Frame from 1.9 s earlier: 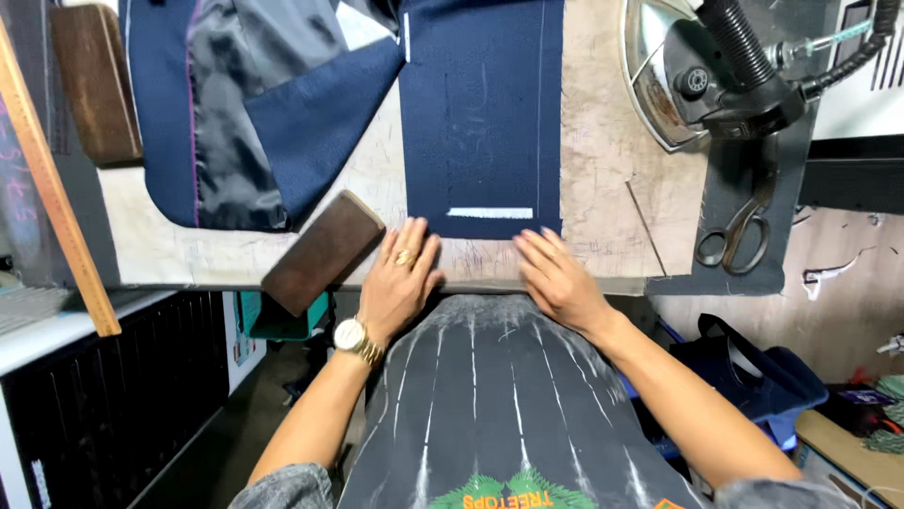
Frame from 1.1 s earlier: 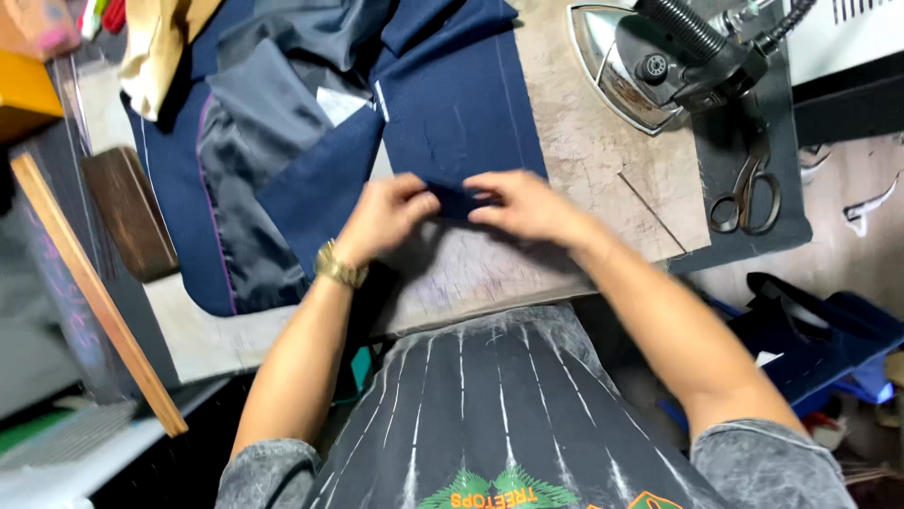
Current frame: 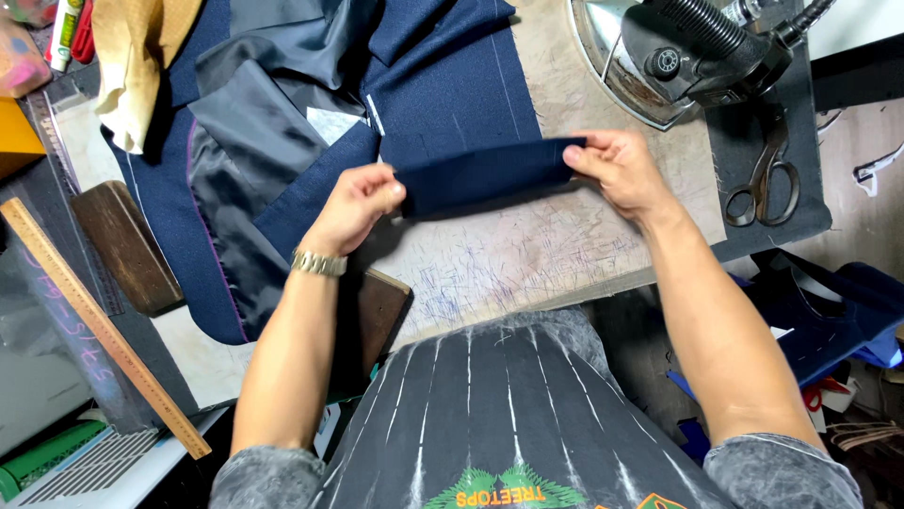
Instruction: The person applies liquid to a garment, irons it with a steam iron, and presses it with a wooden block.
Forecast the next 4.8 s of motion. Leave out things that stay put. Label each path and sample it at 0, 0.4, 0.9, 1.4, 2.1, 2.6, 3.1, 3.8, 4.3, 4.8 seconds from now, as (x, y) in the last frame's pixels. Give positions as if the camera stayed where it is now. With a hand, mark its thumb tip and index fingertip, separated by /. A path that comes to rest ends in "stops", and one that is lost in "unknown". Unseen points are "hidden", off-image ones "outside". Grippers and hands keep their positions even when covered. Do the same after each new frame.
navy jacket panel with gray lining: (360, 139) (362, 137) (366, 164) stops
steam iron: (675, 59) (675, 59) (675, 59) (675, 59) (675, 59) (675, 59) (675, 59) (582, 253) (524, 292) (515, 296)
dark wooden pressing block: (370, 318) (370, 318) (372, 340) (366, 334) stops
thin metal pick: (665, 207) (665, 207) (665, 207) (665, 207) (487, 326) (410, 296) (411, 306) (417, 292) (411, 290) (408, 294)
left hand: (405, 187)/(403, 187) (398, 269)/(423, 252) (390, 295)/(394, 275) (412, 304)/(390, 279) (504, 326)/(512, 332) (423, 288)/(432, 288) (415, 301)/(429, 298) (424, 292)/(435, 290) (416, 290)/(427, 286) (416, 294)/(427, 291)
right hand: (561, 145)/(557, 135) (576, 242)/(552, 234) (526, 294)/(519, 284) (619, 252)/(615, 241) (530, 334)/(514, 324) (687, 122)/(706, 84) (734, 15)/(722, 19) (595, 251)/(594, 223) (504, 310)/(539, 291) (497, 322)/(537, 302)

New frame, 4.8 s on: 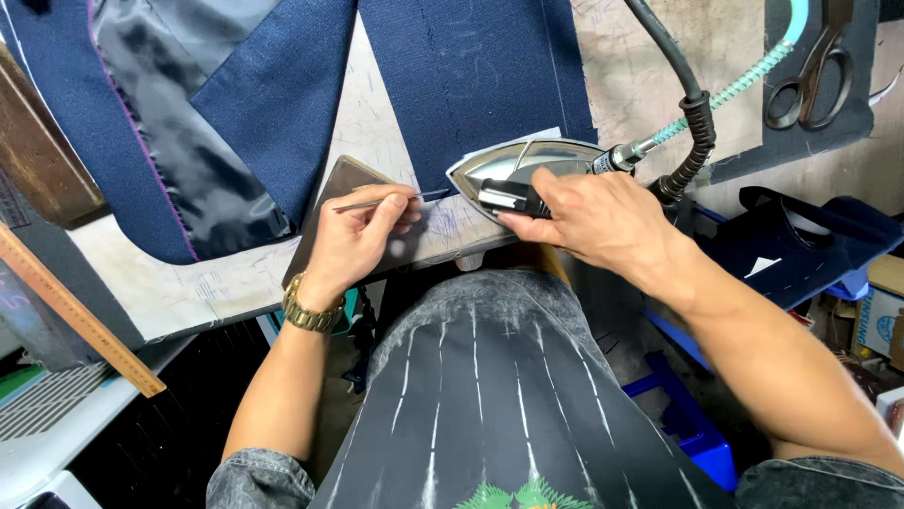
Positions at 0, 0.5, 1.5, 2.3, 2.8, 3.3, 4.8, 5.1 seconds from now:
navy jacket panel with gray lining: (332, 57) (332, 57) (332, 57) (332, 57) (332, 57) (332, 57) (332, 57) outside
steam iron: (534, 187) (529, 206) (612, 229) (580, 166) (721, 74) outside outside outside
dark wooden pressing block: (336, 223) (336, 223) (448, 195) (400, 210) (532, 170) (559, 195) (54, 290) (54, 290)
thin metal pick: (391, 201) (324, 199) (448, 236) hidden hidden (583, 225) hidden hidden
left hand: (402, 196)/(415, 193) (367, 194)/(381, 213) (449, 230)/(459, 181) (407, 244)/(407, 203) (525, 213)/(552, 159) (537, 209)/(577, 174) (240, 166)/(201, 157) (255, 142)/(232, 134)
right hand: (505, 226)/(551, 205) (484, 260)/(534, 233) (576, 289)/(610, 261) (540, 234)/(581, 197) (702, 72)/(735, 63) outside (435, 93)/(435, 76) (493, 47)/(489, 34)

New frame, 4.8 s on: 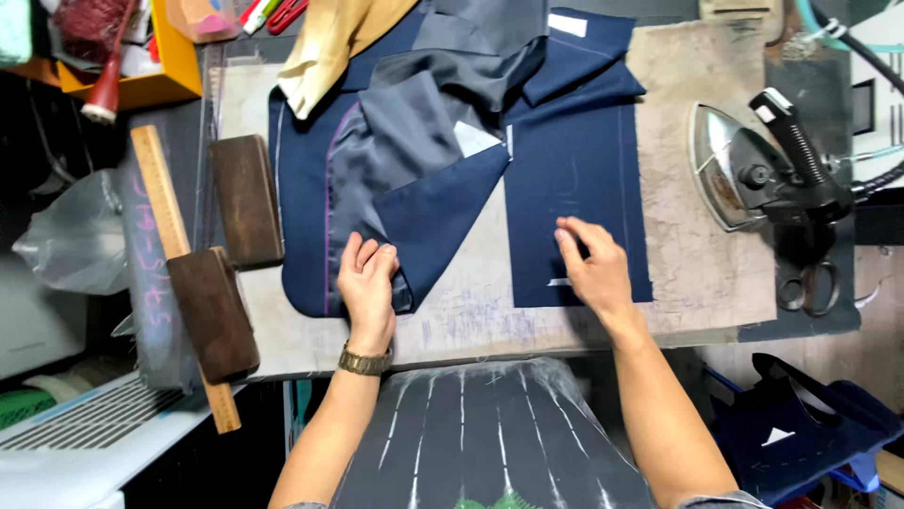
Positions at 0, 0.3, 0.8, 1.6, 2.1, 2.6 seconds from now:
left hand: (392, 250)/(357, 238) (401, 236)/(378, 227) (395, 248)/(389, 236) (414, 273)/(409, 261) (458, 286)/(456, 275) (440, 384)/(437, 384)
right hand: (556, 233)/(558, 223) (601, 214)/(599, 206) (597, 195)/(596, 185) (522, 151)/(519, 140) (523, 188)/(504, 180) (549, 232)/(535, 214)

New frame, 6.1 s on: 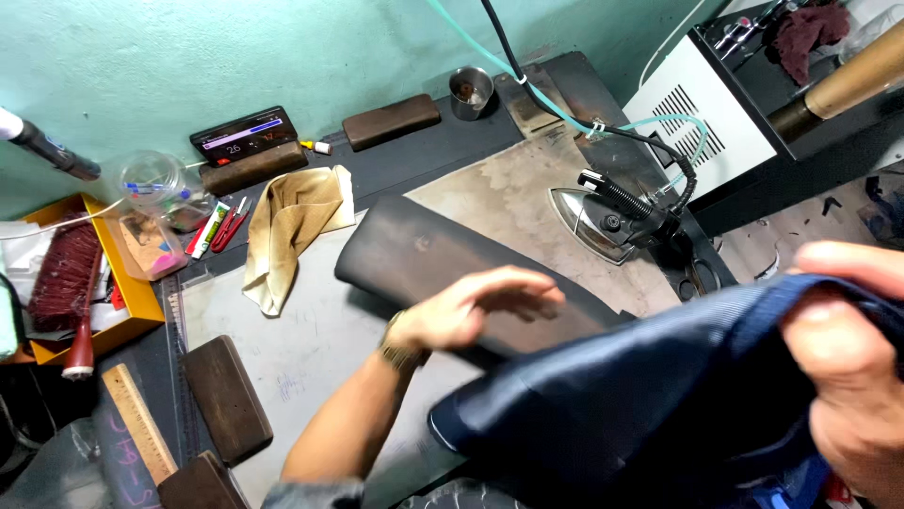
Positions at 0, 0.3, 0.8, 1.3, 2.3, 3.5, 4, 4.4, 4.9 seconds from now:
navy jacket panel with gray lining: (664, 403) (539, 375) (359, 369) (378, 306) (343, 294) (340, 274) (335, 267) (329, 272) (320, 256)
padded gray sleeve board: (480, 290) (469, 311) (496, 288) (524, 316) stops
left hand: (475, 319)/(548, 286) (353, 390)/(361, 370) (269, 298)/(301, 285) (306, 205)/(263, 156) (279, 295)/(275, 305) (249, 350)/(275, 362) (280, 327)/(312, 327) (288, 291)/(313, 319) (315, 287)/(310, 280)
right hand: (797, 301)/(800, 246) (628, 301)/(610, 242) (553, 297)/(566, 281) (433, 249)/(431, 262) (476, 265)/(503, 297) (428, 316)/(409, 301) (412, 314)/(403, 300) (411, 336)/(399, 323) (401, 301)/(390, 285)

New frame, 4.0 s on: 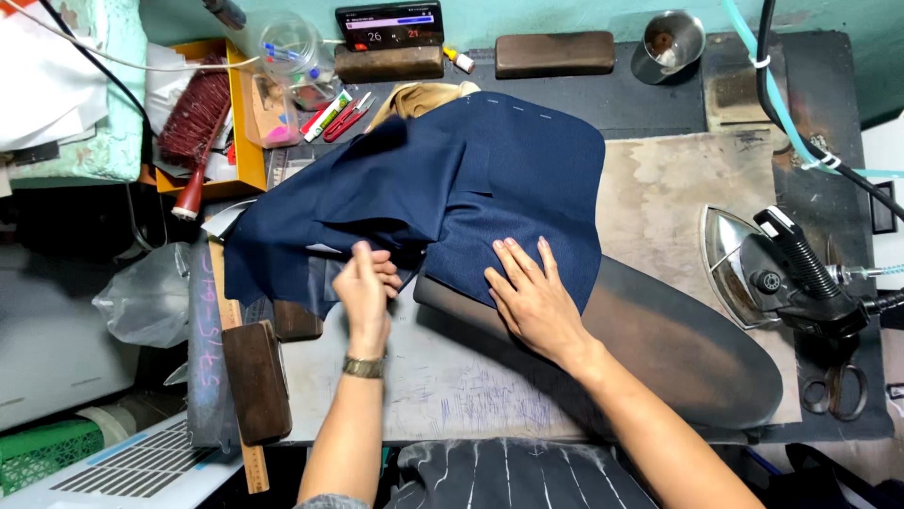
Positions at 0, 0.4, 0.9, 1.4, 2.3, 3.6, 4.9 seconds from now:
navy jacket panel with gray lining: (431, 205) (425, 209) (422, 189) (422, 200) (443, 196) (461, 201) (461, 201)
small brown dauber brush: (661, 42) (661, 42) (661, 42) (661, 42) hidden (636, 47) (433, 240)
left hand: (360, 245)/(389, 255) (378, 215)/(392, 251) (404, 216)/(403, 206) (427, 248)/(426, 252) (435, 242)/(436, 237) (657, 44)/(632, 56) (449, 242)/(443, 246)
right hand: (490, 290)/(486, 270) (479, 311)/(473, 293) (484, 270)/(479, 248) (565, 172)/(598, 163) (503, 287)/(506, 263) (582, 362)/(586, 349) (573, 318)/(574, 305)

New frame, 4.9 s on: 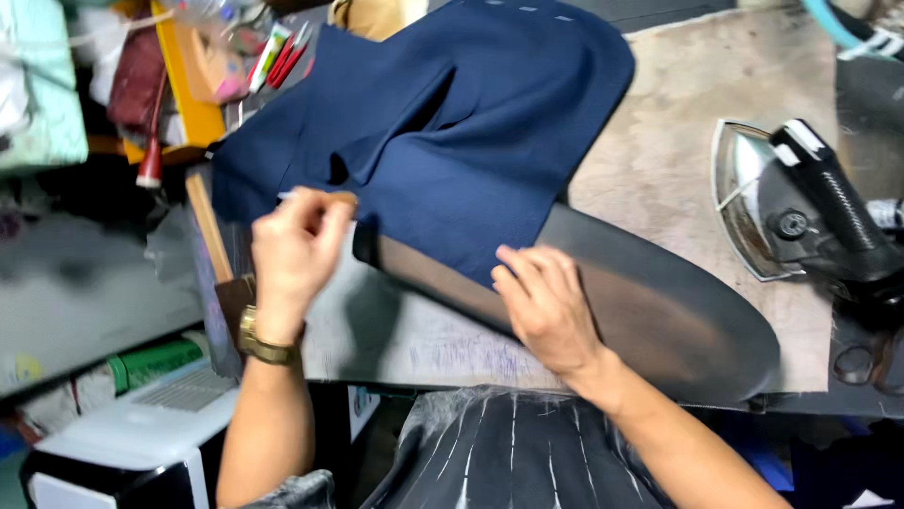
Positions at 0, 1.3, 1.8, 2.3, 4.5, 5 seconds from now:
steam iron: (794, 215) (794, 215) (794, 215) (794, 215) (398, 232) (437, 257)
small brown dauber brush: (333, 201) (486, 300) (421, 250) (309, 208) hidden hidden
left hand: (341, 204)/(337, 209) (504, 305)/(500, 300) (439, 255)/(434, 256) (321, 208)/(316, 215) unknown
right hand: (494, 283)/(494, 268) (517, 273)/(507, 269) (518, 275)/(508, 270) (518, 274)/(508, 272) (326, 245)/(369, 219) (378, 269)/(417, 239)

